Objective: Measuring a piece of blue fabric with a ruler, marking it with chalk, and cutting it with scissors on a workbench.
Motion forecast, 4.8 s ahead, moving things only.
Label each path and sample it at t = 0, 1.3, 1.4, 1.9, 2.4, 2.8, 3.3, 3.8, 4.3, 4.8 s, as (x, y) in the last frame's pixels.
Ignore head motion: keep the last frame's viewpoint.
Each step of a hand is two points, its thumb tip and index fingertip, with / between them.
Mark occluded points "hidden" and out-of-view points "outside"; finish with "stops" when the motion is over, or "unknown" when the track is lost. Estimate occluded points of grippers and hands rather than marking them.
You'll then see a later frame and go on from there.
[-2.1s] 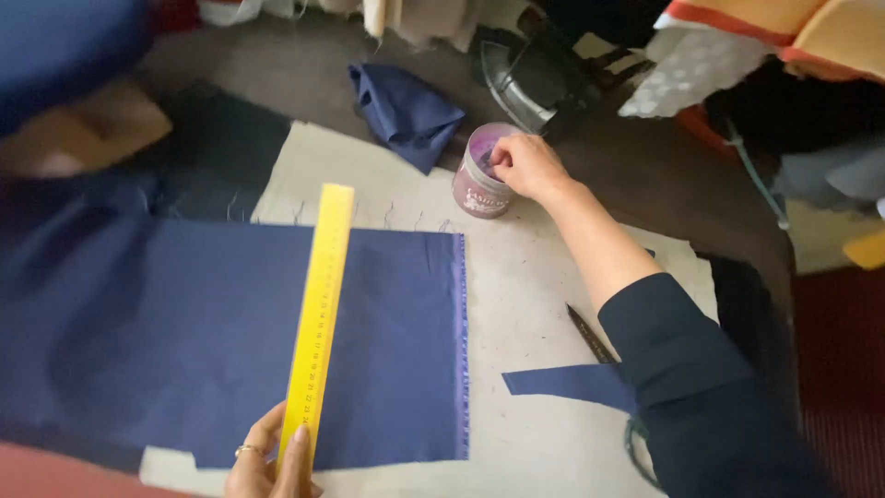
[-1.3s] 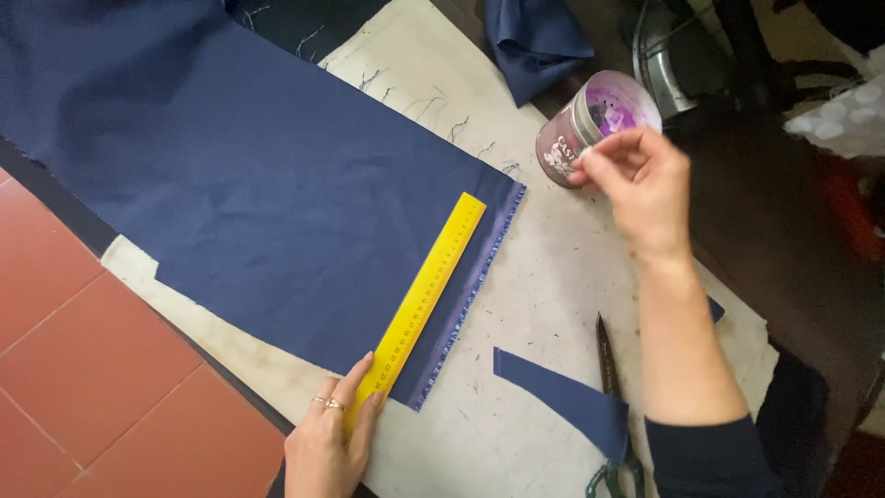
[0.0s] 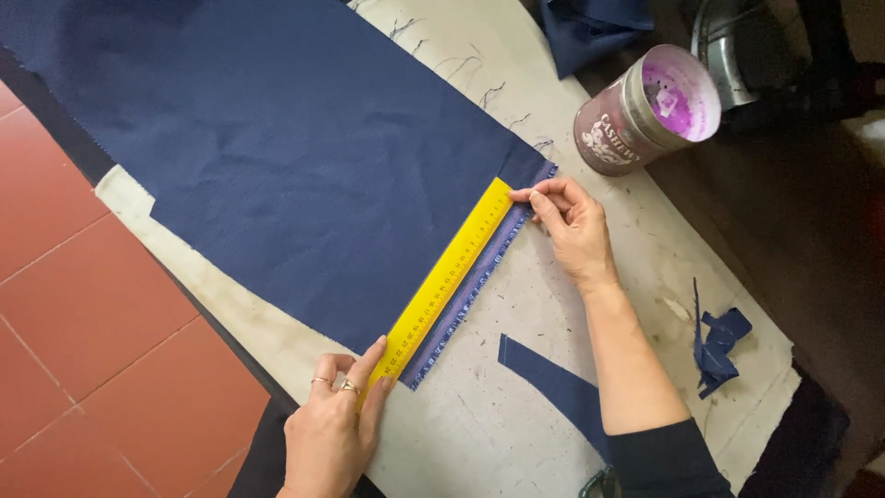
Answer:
yellow ruler: (429, 299) (429, 301) (430, 302) (430, 303) (428, 302) (429, 302) (386, 359) (394, 360) stops
small white chalk piece: (532, 192) (532, 191) (531, 190) (530, 192) (530, 191) (531, 192) (532, 193) (535, 188) (509, 212) (512, 211)
left hand: (385, 383)/(378, 341) (382, 388)/(377, 343) (381, 383)/(377, 343) (354, 400)/(376, 347) (365, 400)/(377, 343) (365, 395)/(376, 344) (391, 355)/(430, 300) (415, 302)/(453, 268) (395, 311)/(457, 262) (400, 340)/(462, 263)
right hand: (531, 196)/(530, 197) (529, 194)/(528, 198) (530, 195)/(528, 197) (529, 195)/(527, 198) (528, 195)/(527, 197) (529, 195)/(528, 198) (529, 196)/(528, 194) (535, 189)/(540, 190) (509, 212)/(510, 220) (516, 213)/(514, 218)

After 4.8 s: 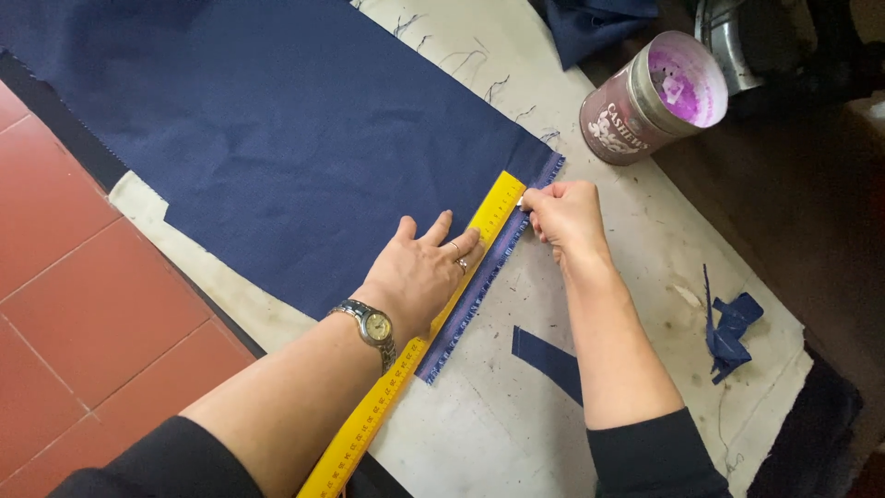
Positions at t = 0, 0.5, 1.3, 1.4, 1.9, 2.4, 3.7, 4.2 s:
yellow ruler: (409, 354) (406, 355) (401, 364) (402, 370) (410, 343) (321, 321) (239, 237) (254, 240)
small white chalk piece: (521, 201) (485, 256) (398, 405) (406, 401) (521, 318) (464, 454) (456, 386) (453, 381)
left hand: (416, 330)/(474, 253) (417, 341)/(475, 251) (429, 340)/(484, 247) (427, 309)/(465, 254) (402, 379)/(383, 387) (385, 374)/(388, 361) (223, 229)/(219, 217) (226, 232)/(220, 221)
right hand: (525, 202)/(523, 207) (490, 257)/(489, 263) (397, 399)/(404, 414) (424, 408)/(414, 421) (524, 322)/(519, 329) (468, 461)/(465, 463) (453, 388)/(461, 382) (451, 384)/(452, 386)

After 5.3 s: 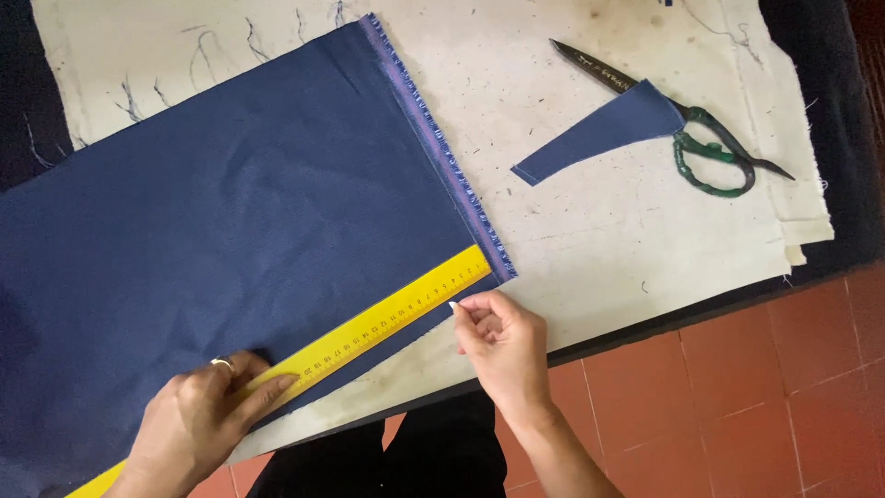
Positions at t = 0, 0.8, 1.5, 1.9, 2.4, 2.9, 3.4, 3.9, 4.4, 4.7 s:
yellow ruler: (297, 371) (297, 369) (176, 243) (195, 230) (199, 230) (202, 228) (204, 227) (191, 228) (362, 222) (378, 212)
small white chalk piece: (452, 304) (456, 312) (469, 232) (459, 189) (451, 154) (375, 150) (368, 157) (381, 187) (474, 190) (485, 201)
left hand: (284, 384)/(267, 387) (284, 384)/(264, 386) (174, 243)/(163, 252) (180, 242)/(169, 248) (184, 244)/(170, 248) (188, 236)/(170, 246) (188, 237)/(172, 242) (184, 231)/(175, 247) (338, 181)/(330, 184) (373, 183)/(358, 190)
right hand: (451, 316)/(454, 313) (462, 321)/(464, 332) (470, 238)/(472, 243) (460, 195)/(463, 198) (452, 161)/(454, 162) (372, 161)/(382, 157) (367, 166)/(375, 161) (373, 193)/(384, 197) (476, 207)/(480, 199) (484, 210)/(485, 205)

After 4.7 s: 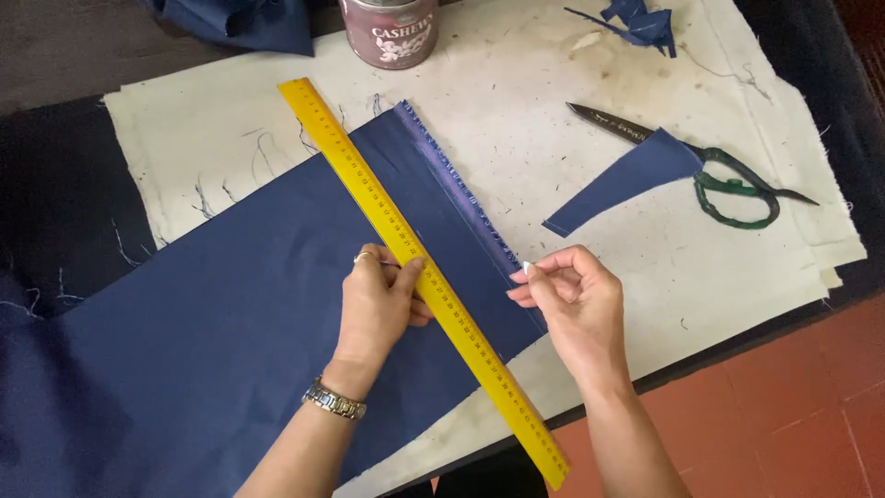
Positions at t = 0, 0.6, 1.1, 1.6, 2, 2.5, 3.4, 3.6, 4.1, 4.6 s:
yellow ruler: (426, 281) (428, 278) (430, 277) (430, 271) (433, 274) (432, 278) (425, 280) (427, 280) (291, 215) (405, 340)
small white chalk piece: (527, 267) (518, 253) (521, 253) (516, 250) (494, 250) (406, 207) (521, 397) (510, 407) (438, 410) (593, 139)
left hand: (421, 257)/(406, 262) (459, 317)/(433, 237) (463, 325)/(431, 236) (464, 324)/(433, 235) (466, 324)/(426, 231) (464, 320)/(409, 227) (462, 327)/(408, 233) (462, 324)/(407, 233) (385, 299)/(381, 287) (444, 409)/(443, 399)
right hand: (527, 277)/(527, 270) (518, 261)/(514, 252) (521, 256)/(522, 252) (518, 258)/(512, 248) (493, 255)/(495, 251) (405, 206)/(412, 212) (523, 407)/(537, 407) (512, 420)/(522, 414) (448, 409)/(455, 418) (596, 139)/(604, 133)

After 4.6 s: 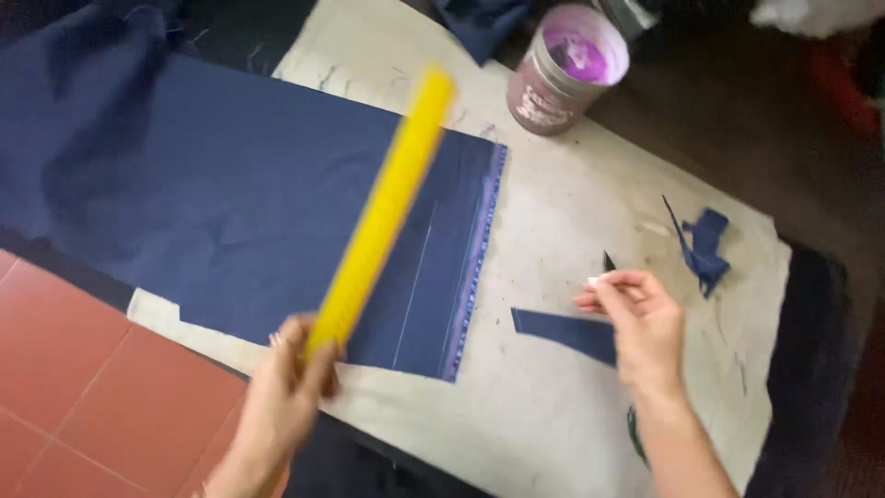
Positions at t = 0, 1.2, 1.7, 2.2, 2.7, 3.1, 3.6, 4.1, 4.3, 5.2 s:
yellow ruler: (354, 277) (410, 386) (416, 379) (390, 358) (368, 284) (321, 177) (244, 54) (236, 53) (255, 43) (296, 42)
small white chalk piece: (595, 281) (494, 200) (465, 202) (534, 178) (677, 145) hidden hidden hidden hidden hidden
green-handled scissors: (629, 387) (629, 387) (629, 387) (629, 387) (629, 387) (667, 368) (755, 351) (506, 481) outside (426, 480)
left hand: (329, 344)/(335, 337) (414, 426)/(395, 442) (412, 427)/(391, 446) (380, 409)/(365, 430) (350, 363)/(305, 347) (281, 247)/(240, 215) (230, 100)/(214, 59) (236, 85)/(228, 48) (265, 108)/(263, 53) (364, 298)/(395, 235)
right hand: (596, 282)/(605, 284) (495, 201)/(492, 199) (468, 201)/(472, 205) (544, 173)/(543, 173) (680, 158)/(675, 170) (654, 425)/(662, 368) (730, 415)/(771, 377) outside/(510, 489) outside (411, 489)/outside

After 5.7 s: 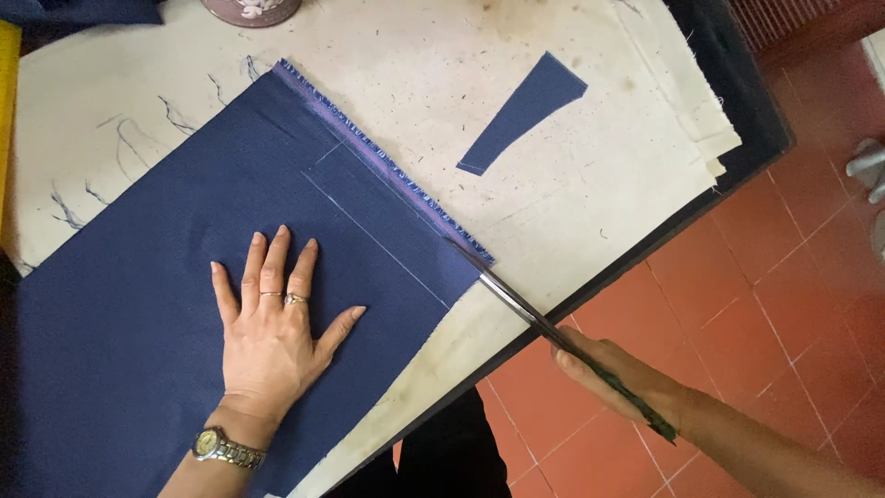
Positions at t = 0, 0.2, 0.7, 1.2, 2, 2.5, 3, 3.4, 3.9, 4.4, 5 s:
green-handled scissors: (557, 336) (557, 336) (558, 338) (544, 322) (530, 306) (491, 276) (491, 278) (474, 260) (460, 246) (464, 252) (554, 341)
right hand: (555, 353)/(559, 371) (554, 354)/(552, 371) (547, 351)/(554, 377) (532, 331)/(523, 345) (507, 308)/(523, 336) (474, 279)/(508, 303) (469, 275)/(512, 302) (452, 253)/(489, 281) (429, 237)/(439, 239) (433, 248)/(464, 280) (595, 383)/(556, 351)

